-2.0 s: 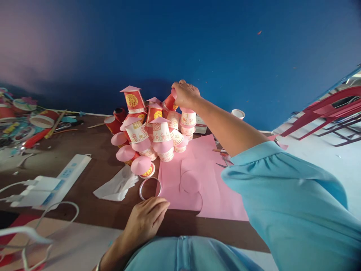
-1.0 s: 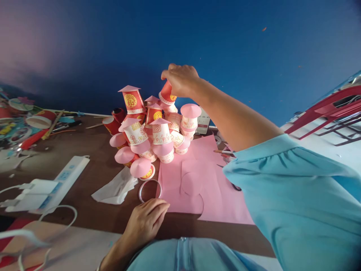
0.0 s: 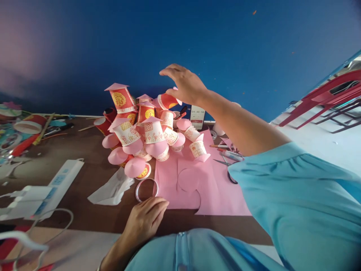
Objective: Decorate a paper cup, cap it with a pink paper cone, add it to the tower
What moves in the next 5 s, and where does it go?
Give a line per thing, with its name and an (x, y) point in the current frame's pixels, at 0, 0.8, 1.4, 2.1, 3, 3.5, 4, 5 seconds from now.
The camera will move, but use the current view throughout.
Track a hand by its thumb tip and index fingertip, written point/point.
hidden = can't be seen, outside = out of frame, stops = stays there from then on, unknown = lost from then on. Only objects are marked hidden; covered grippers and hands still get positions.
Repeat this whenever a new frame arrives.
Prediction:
red paper cup with pink cone roof: (168, 100) (183, 105) (180, 92) (144, 84) (146, 90) stops
white patterned cup with pink cone roof: (192, 134) (192, 134) (192, 134) (193, 135) (197, 126) (200, 132) (204, 156) (139, 182)
left hand: (162, 205)/(169, 204) (186, 110)/(189, 103) (184, 99)/(182, 83) (150, 81)/(137, 61) (159, 99)/(159, 88) (178, 169)/(180, 153) (190, 172)/(198, 158) (146, 194)/(139, 170)
right hand: (172, 90)/(161, 76) (196, 132)/(200, 122) (188, 140)/(193, 128) (191, 141)/(195, 130) (195, 132)/(197, 120) (201, 139)/(202, 125) (207, 160)/(206, 151) (173, 120)/(179, 110)

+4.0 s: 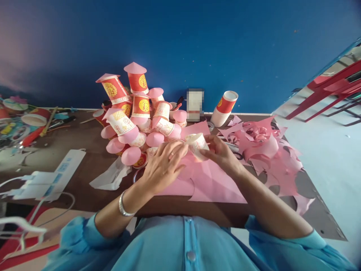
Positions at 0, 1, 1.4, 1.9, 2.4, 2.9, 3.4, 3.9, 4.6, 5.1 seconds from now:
white patterned cup with pink cone roof: (196, 145) (129, 167) (142, 167) (144, 165) (144, 166) (141, 165) (130, 157) (128, 152) (128, 134) (152, 126)
white patterned cup with pink cone roof: (162, 111) (162, 109) (161, 108) (168, 105) (156, 107) (157, 110) (160, 110) (159, 107) (163, 107) (168, 109)
left hand: (182, 161)/(189, 146) (137, 178)/(133, 157) (146, 180)/(142, 159) (146, 180)/(144, 161) (148, 180)/(145, 162) (144, 177)/(141, 160) (141, 169)/(132, 153) (143, 162)/(121, 144) (143, 148)/(117, 128) (160, 137)/(145, 113)
right hand: (199, 148)/(199, 141) (167, 110)/(173, 100) (157, 105)/(170, 89) (168, 104)/(177, 82) (157, 112)/(155, 86) (159, 116)/(155, 94) (165, 116)/(163, 93) (164, 107)/(157, 88) (167, 117)/(162, 107) (165, 137)/(161, 109)

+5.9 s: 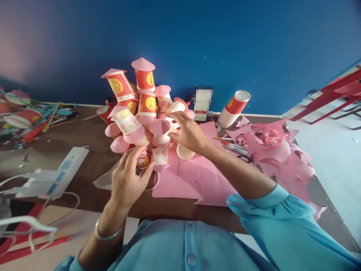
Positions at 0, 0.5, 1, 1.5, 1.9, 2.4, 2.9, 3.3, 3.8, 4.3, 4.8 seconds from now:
white patterned cup with pink cone roof: (200, 146) (200, 146) (200, 146) (200, 146) (200, 146) (200, 146) (200, 146) (200, 146) (200, 146) (200, 146) (220, 144)
white patterned cup with pink cone roof: (185, 151) (185, 152) (178, 162) (141, 128) (152, 105) (154, 112) (154, 113) (159, 115) stops
white patterned cup with pink cone roof: (177, 108) (177, 108) (177, 108) (177, 108) (177, 109) (174, 106) (172, 93) (168, 99) (170, 102) (176, 107) (176, 107)
left hand: (152, 160)/(148, 145) (167, 170)/(167, 160) (183, 168)/(175, 149) (152, 136)/(126, 114) (154, 113)/(140, 89) (155, 119)/(144, 92) (155, 122)/(144, 95) (156, 123)/(148, 100) (155, 125)/(144, 101) (152, 144)/(145, 124) (171, 171)/(176, 169)
right hand: (172, 134)/(165, 118) (190, 156)/(181, 146) (178, 178)/(185, 149) (188, 113)/(194, 101) (174, 102)/(187, 89) (172, 102)/(186, 89) (174, 100)/(182, 71) (171, 108)/(170, 80) (175, 109)/(170, 87) (190, 104)/(184, 90) (215, 144)/(220, 130)

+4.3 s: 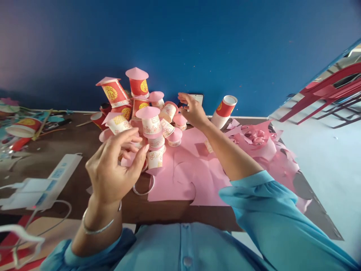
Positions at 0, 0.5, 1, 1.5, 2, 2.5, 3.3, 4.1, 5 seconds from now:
white patterned cup with pink cone roof: (209, 147) (211, 144) (195, 175) (179, 144) (161, 95) (158, 100) stops
left hand: (145, 147)/(138, 128) (165, 173)/(170, 170) (181, 175)/(192, 162) (179, 157)/(177, 145) (175, 171)/(176, 167) (173, 171)/(174, 168) (161, 189)/(166, 188) (180, 176)/(178, 162) (183, 184)/(188, 173)
right hand: (183, 109)/(176, 95) (208, 145)/(212, 132) (192, 162)/(182, 154) (179, 163)/(179, 136) (160, 108)/(166, 87) (158, 112)/(164, 93) (229, 164)/(223, 157) (189, 177)/(191, 166) (204, 191)/(200, 178)

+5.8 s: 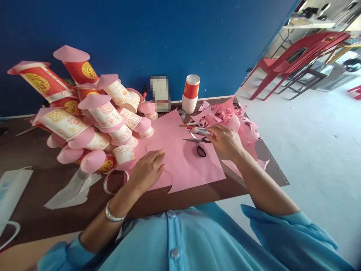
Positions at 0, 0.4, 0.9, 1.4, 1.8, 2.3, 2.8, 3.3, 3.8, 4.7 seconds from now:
white and blue glue stick: (202, 132) (201, 129) (193, 137) (164, 147) (163, 149) (184, 143) (165, 163) (163, 166) (164, 164) (167, 161)
left hand: (163, 163)/(166, 154) (166, 150)/(168, 141) (167, 152)/(171, 145) (158, 145)/(157, 147) (158, 150)/(157, 146) (128, 151)/(132, 150) (161, 164)/(158, 164) (163, 169)/(154, 170) (163, 166)/(154, 169) (158, 161)/(157, 162)
right hand: (207, 135)/(204, 132) (201, 129)/(198, 130) (198, 145)/(197, 144) (169, 152)/(168, 149) (167, 155)/(168, 149) (186, 149)/(182, 145) (173, 167)/(169, 167) (172, 164)/(168, 177) (176, 159)/(164, 172) (173, 158)/(164, 169)

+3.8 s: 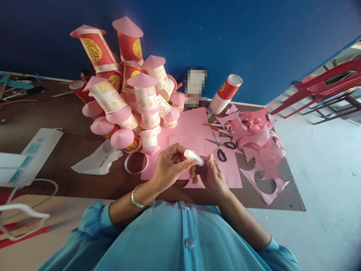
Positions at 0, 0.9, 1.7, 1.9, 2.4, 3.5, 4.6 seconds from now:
white and blue glue stick: (194, 157) (197, 155) (197, 154) (203, 151) (204, 143) (192, 146) (194, 144)
left hand: (202, 159)/(187, 160) (192, 153)/(190, 154) (188, 152)/(189, 155) (186, 159)/(184, 164) (175, 165)/(183, 162) (178, 162)/(182, 159) (178, 162)/(182, 159)
right hand: (208, 155)/(190, 165) (205, 154)/(191, 162) (204, 155)/(194, 160) (210, 152)/(203, 157) (201, 144)/(201, 143) (189, 146)/(188, 146) (190, 145)/(191, 146)

